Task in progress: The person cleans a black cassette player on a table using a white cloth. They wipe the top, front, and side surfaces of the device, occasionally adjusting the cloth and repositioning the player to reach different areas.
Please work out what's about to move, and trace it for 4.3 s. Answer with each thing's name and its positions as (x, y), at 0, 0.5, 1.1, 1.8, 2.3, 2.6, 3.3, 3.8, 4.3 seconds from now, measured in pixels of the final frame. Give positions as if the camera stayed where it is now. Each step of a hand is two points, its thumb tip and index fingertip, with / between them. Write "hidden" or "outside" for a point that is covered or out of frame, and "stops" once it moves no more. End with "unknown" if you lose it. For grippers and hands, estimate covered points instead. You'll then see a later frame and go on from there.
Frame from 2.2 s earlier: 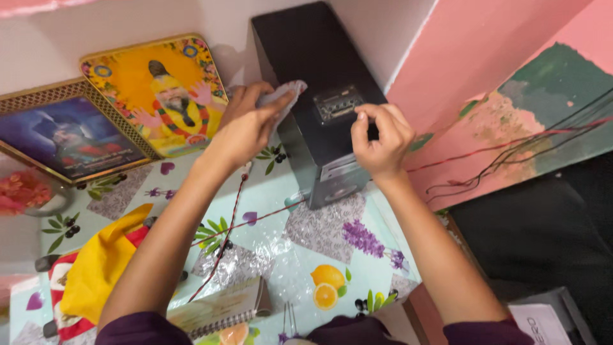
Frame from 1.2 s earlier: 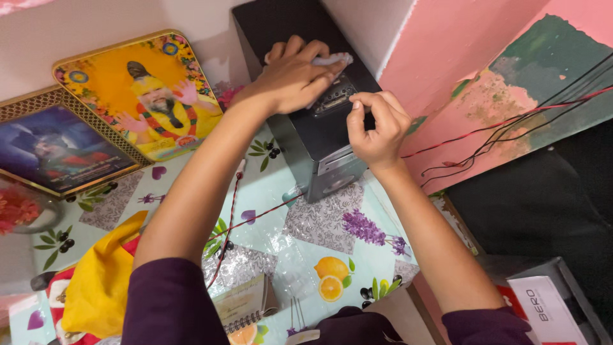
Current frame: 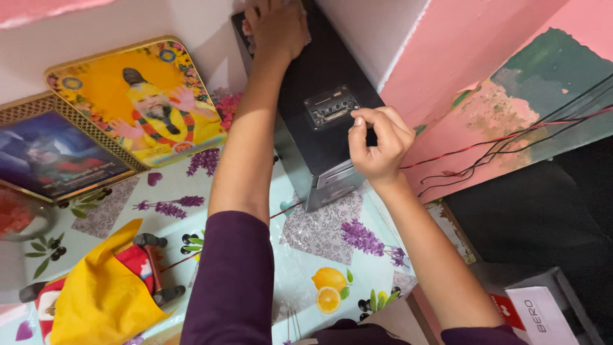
white cloth with red print: (248, 31) (251, 90) (258, 211) (354, 300) (379, 292) (369, 308) (377, 312) (379, 308) (370, 275)
left hand: (302, 11)/(296, 1) (252, 21)/(248, 13) (244, 202)/(253, 167) (373, 335)/(364, 293) (371, 297)/(356, 285) (366, 312)/(374, 302) (350, 319)/(371, 299) (369, 314)/(374, 286) (365, 284)/(365, 233)
right hand: (360, 114)/(356, 112) (363, 115)/(360, 113) (367, 110)/(370, 106) (382, 308)/(369, 273) (392, 313)/(390, 272) (379, 331)/(378, 286) (394, 322)/(388, 295) (404, 317)/(385, 289) (403, 297)/(380, 280)

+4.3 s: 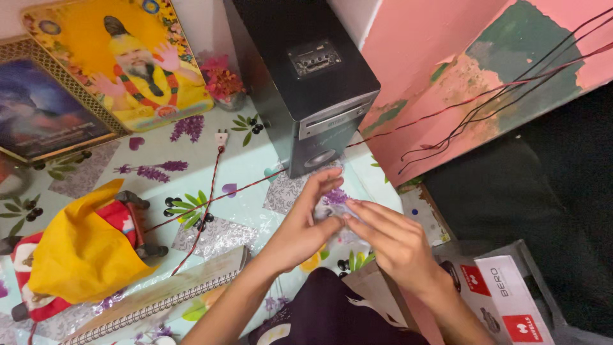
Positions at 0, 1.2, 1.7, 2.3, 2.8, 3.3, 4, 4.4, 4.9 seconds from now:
white cloth with red print: (342, 211) (324, 39) (311, 69) (286, 66) (319, 32) (314, 72) (308, 177) (336, 226) (336, 256)
left hand: (337, 219)/(339, 173) (326, 111)/(249, 56) (328, 114)/(246, 63) (325, 116)/(251, 69) (329, 116)/(252, 64) (329, 117)/(252, 66) (329, 130)/(262, 71) (334, 244)/(327, 213) (324, 252)/(337, 244)
right hand: (372, 230)/(351, 211) (343, 47)/(322, 36) (330, 80)/(316, 69) (314, 71)/(289, 51) (336, 40)/(319, 30) (334, 86)/(318, 71) (319, 171)/(307, 153) (352, 229)/(349, 218) (349, 276)/(346, 253)

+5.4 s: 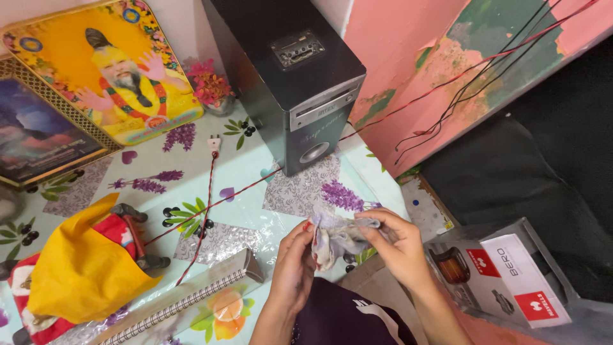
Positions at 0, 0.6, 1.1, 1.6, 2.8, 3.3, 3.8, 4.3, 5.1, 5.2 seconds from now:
white cloth with red print: (337, 237) (334, 220) (337, 227) (341, 231) (363, 260) (361, 243) (358, 254) (370, 240) (354, 263) (363, 258)
left hand: (310, 229)/(322, 226) (310, 227)/(325, 216) (311, 218)/(316, 215) (321, 224)/(320, 219) (298, 220)/(345, 226) (323, 246)/(302, 205) (309, 224)/(305, 237) (347, 242)/(357, 238) (343, 256)/(349, 220) (355, 260)/(345, 217)
right hand: (365, 227)/(361, 213) (332, 240)/(333, 215) (360, 230)/(364, 212) (363, 208)/(368, 200) (421, 221)/(376, 216) (395, 238)/(397, 209) (406, 239)/(415, 239) (367, 245)/(380, 223) (363, 280)/(359, 242) (377, 267)/(363, 235)

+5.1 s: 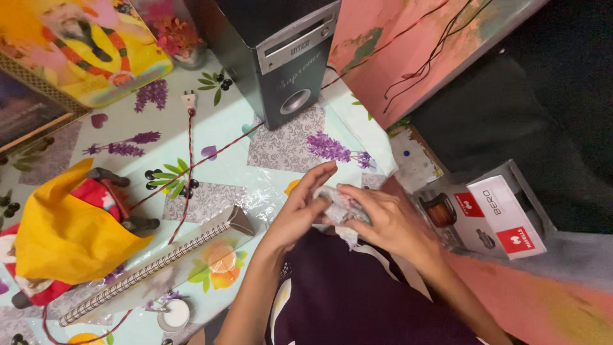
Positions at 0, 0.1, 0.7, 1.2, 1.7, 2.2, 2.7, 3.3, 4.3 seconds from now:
white cloth with red print: (339, 208) (348, 202) (328, 186) (370, 92) outside outside outside outside outside
left hand: (328, 202)/(333, 165) (339, 204)/(329, 162) (331, 193)/(338, 155) (291, 73)/(218, 33) (301, 28)/outside (302, 30)/outside (294, 28)/outside stops
right hand: (349, 224)/(344, 186) (363, 211)/(348, 180) (342, 210)/(332, 178) (375, 88)/(368, 67) outside outside (278, 8)/outside outside outside

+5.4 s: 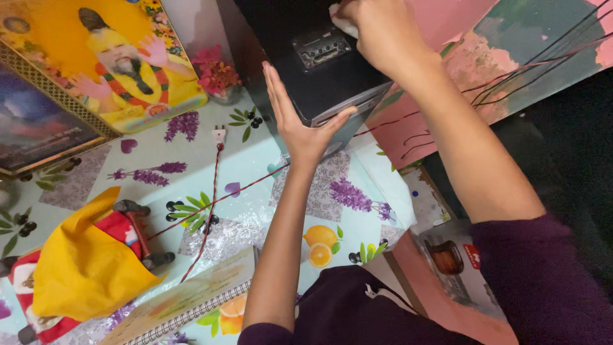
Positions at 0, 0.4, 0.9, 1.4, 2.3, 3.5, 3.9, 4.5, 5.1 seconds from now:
white cloth with red print: (343, 21) (368, 57) (309, 89) (286, 140) (296, 85) outside outside (280, 21) (308, 19)
right hand: (357, 27)/(341, 14) (370, 58)/(363, 48) (322, 101)/(306, 84) (314, 159)/(294, 119) (407, 41)/(390, 40) (368, 22)/(362, 31) (371, 22)/(362, 29) (369, 27)/(362, 37) (368, 31)/(362, 40)

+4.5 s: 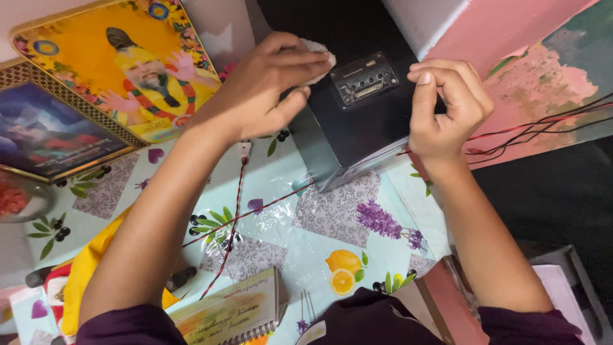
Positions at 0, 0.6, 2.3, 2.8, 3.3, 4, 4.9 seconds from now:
white cloth with red print: (319, 58) (351, 48) hidden hidden (336, 33) (358, 41) outside
left hand: (302, 95)/(328, 65) (326, 67)/(362, 50) unknown
right hand: (427, 70)/(417, 79) (425, 75)/(417, 83) (418, 76)/(410, 85) (422, 77)/(414, 86) (431, 79)/(423, 87) stops

